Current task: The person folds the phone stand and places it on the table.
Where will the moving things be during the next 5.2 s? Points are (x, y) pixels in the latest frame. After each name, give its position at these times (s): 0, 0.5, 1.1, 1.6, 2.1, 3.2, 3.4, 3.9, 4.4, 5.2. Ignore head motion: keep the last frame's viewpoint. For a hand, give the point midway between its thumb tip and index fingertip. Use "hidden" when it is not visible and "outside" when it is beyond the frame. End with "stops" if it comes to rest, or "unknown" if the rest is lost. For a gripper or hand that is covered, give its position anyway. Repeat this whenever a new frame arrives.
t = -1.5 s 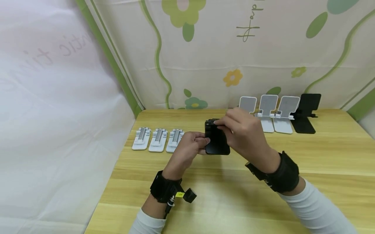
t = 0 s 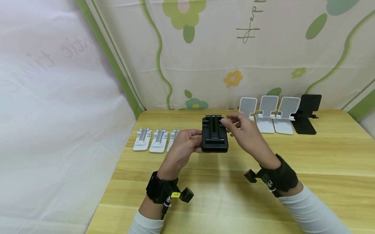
black folding phone stand: (214, 134) (214, 134) (216, 135) (215, 135) (212, 135) (197, 140) (198, 141) (197, 142) (196, 146) (198, 154)
white folding phone stand: (248, 110) (248, 110) (248, 110) (248, 110) (248, 110) (248, 110) (248, 110) (248, 110) (243, 116) (236, 117)
left hand: (207, 135) (207, 135) (209, 134) (207, 133) (214, 142) (198, 151) (199, 153) (200, 154) (196, 145) (199, 131)
right hand: (224, 119) (221, 124) (222, 126) (222, 128) (220, 133) (233, 127) (234, 126) (238, 119) (248, 99) (244, 100)

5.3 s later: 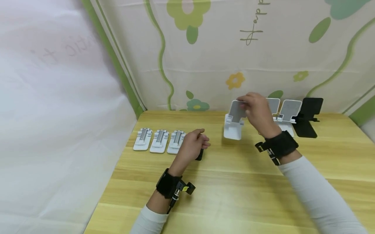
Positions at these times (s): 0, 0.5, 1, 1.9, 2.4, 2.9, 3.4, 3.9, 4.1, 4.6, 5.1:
white folding phone stand: (235, 120) (219, 132) (220, 132) (223, 136) (220, 138) (212, 136) (210, 134) (211, 134) stops
left hand: (205, 133) (213, 139) (215, 141) (219, 144) (215, 143) (209, 139) (206, 136) (205, 134) (205, 135) (204, 131) (206, 134)
right hand: (242, 102) (224, 112) (223, 115) (224, 119) (220, 119) (213, 139) (207, 147) (218, 127) (217, 130) (218, 130) (220, 133)

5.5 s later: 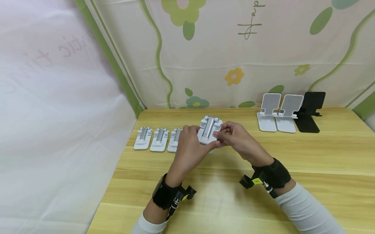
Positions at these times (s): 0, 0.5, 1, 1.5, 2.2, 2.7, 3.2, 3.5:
white folding phone stand: (209, 131) (206, 133) (177, 121) (155, 113) (151, 115) (152, 118) (150, 119) (149, 120)
left hand: (210, 136) (207, 140) (177, 127) (155, 120) (150, 120) (150, 124) (158, 109) (180, 106)
right hand: (217, 134) (212, 136) (217, 130) (223, 128) (222, 129) (235, 118) (270, 93) (271, 95)

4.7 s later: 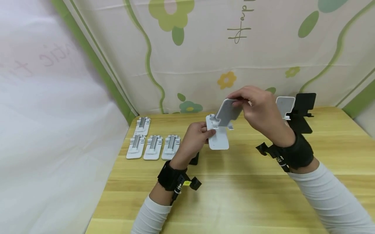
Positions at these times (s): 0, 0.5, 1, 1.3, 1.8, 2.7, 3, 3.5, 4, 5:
white folding phone stand: hidden (223, 122) (225, 127) (225, 126) (220, 127) (205, 122) (209, 123) (213, 125) stops

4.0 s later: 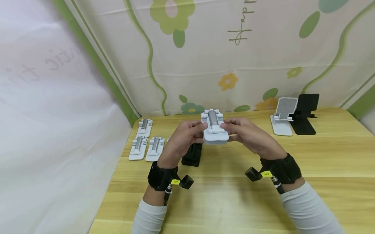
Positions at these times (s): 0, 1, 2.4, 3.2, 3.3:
white folding phone stand: (214, 127) (215, 125) (163, 121) (166, 125) hidden
left hand: (208, 123) (219, 135) (164, 127) (168, 120) (170, 116)
right hand: (221, 125) (219, 130) (224, 123) (244, 110) (250, 107)

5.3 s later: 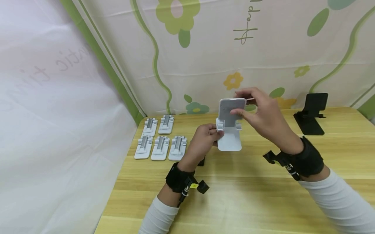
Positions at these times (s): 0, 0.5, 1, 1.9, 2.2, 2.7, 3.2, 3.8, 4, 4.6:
white folding phone stand: (230, 125) (231, 126) (232, 128) (226, 132) (220, 131) (217, 125) (219, 127) stops
left hand: (225, 131) (225, 132) (228, 134) (223, 132) (219, 129) (211, 124) stops
right hand: (235, 105) (229, 113) (230, 113) (226, 114) (219, 126) (212, 140) (225, 117) (224, 123) (224, 123) (227, 126)

